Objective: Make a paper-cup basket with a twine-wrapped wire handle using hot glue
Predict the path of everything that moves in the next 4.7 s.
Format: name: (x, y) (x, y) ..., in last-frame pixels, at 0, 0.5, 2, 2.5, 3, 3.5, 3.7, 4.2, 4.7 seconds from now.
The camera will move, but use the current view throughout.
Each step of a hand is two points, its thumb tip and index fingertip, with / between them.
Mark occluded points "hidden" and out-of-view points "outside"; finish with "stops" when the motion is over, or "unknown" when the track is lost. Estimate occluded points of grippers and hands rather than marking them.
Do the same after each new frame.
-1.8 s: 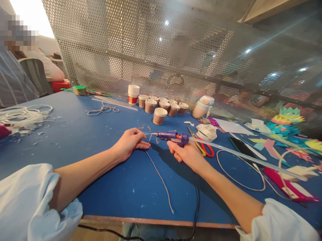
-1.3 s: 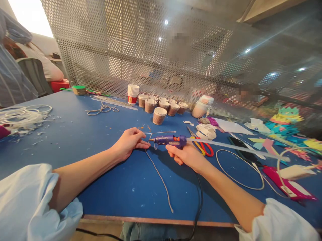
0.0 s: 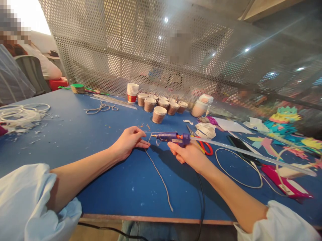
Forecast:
left hand: (145, 135)/(144, 134) (145, 135)/(143, 134) (145, 134)/(144, 134) (141, 131)/(140, 130) (140, 128)/(136, 127) (148, 125)/(143, 127) (150, 127)/(145, 128) (152, 128)/(145, 129) (153, 132)/(146, 133)
right hand: (168, 142)/(174, 151) (166, 146)/(174, 154) (167, 144)/(173, 153) (170, 139)/(170, 144) (183, 153)/(196, 165) (174, 125)/(169, 125) (175, 127)/(173, 137) (173, 132)/(172, 136) (174, 132)/(173, 138)

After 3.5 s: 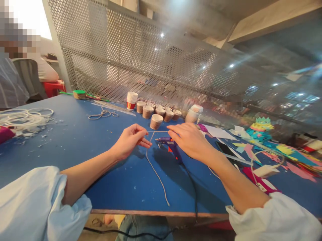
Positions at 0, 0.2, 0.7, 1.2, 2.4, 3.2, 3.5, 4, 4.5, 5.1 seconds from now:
left hand: (148, 131)/(144, 133) (150, 133)/(146, 134) (152, 134)/(146, 135) (152, 137)/(147, 138) (150, 142)/(149, 146) (143, 135)/(143, 136) (144, 136)/(143, 137) (144, 137)/(144, 139) (146, 137)/(144, 140) (147, 138)/(145, 141)
right hand: (171, 132)/(166, 132) (171, 134)/(169, 142) (169, 138)/(169, 141) (170, 137)/(169, 142) (167, 135)/(167, 137) (168, 147)/(170, 148) (166, 143)/(165, 149) (164, 147)/(168, 154) (166, 146)/(171, 154) (167, 144)/(172, 153)

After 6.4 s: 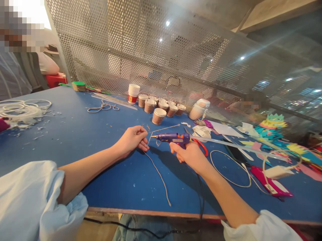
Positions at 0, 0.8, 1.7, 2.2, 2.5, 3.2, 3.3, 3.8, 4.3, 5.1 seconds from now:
purple hot glue gun: (177, 139) (179, 136) (178, 137) (177, 138) (183, 136) (165, 137) stops
right hand: (170, 143)/(173, 152) (172, 141)/(174, 150) (171, 141)/(175, 151) (170, 142)/(174, 151) (177, 138)/(176, 146) (181, 149)/(187, 159) (174, 148)/(174, 149) (167, 132)/(166, 134) stops

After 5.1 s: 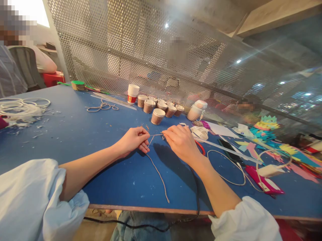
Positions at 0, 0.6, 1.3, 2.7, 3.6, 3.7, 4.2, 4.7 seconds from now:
left hand: (150, 135)/(149, 138) (151, 136)/(150, 139) (151, 136)/(150, 139) (151, 137)/(150, 140) (152, 141)/(152, 142) (150, 141)/(152, 142) (148, 143)/(150, 140) (149, 139)/(148, 140)

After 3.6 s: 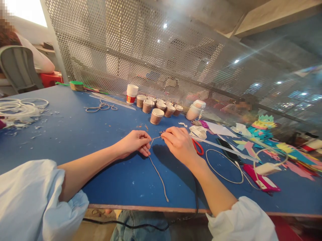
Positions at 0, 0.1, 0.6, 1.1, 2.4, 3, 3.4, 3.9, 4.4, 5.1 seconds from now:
purple hot glue gun: (163, 135) (163, 135) (163, 135) (163, 135) (176, 142) (174, 143) (174, 144) (174, 144) (173, 145) (176, 144)
left hand: (151, 140)/(151, 142) (149, 141)/(151, 142) (147, 143)/(149, 140) (148, 139)/(147, 140) (144, 134)/(144, 135) (146, 137)/(146, 137) stops
right hand: (165, 135)/(162, 137) (165, 135)/(162, 137) (166, 135)/(163, 136) (166, 134)/(163, 133) (167, 148)/(167, 150) (167, 150)/(169, 148) (167, 151)/(171, 151) (169, 149)/(172, 149) (168, 151)/(171, 152) (169, 150)/(173, 150)

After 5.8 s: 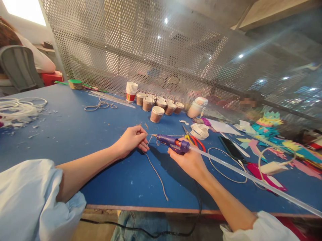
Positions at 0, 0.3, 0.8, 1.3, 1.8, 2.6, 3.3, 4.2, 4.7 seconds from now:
left hand: (147, 136)/(146, 136) (147, 136)/(146, 136) (146, 136)/(146, 136) (146, 135)/(146, 136) (142, 130)/(142, 130) (142, 129)/(141, 129) (146, 134)/(145, 135) (150, 137)/(148, 138) (149, 137)/(148, 138)
right hand: (170, 149)/(174, 149) (167, 154)/(171, 152) (167, 154)/(171, 152) (168, 150)/(173, 150) (174, 145)/(175, 150) (178, 153)/(183, 159) (163, 130)/(161, 131) (164, 132)/(161, 134) (163, 133)/(160, 134)

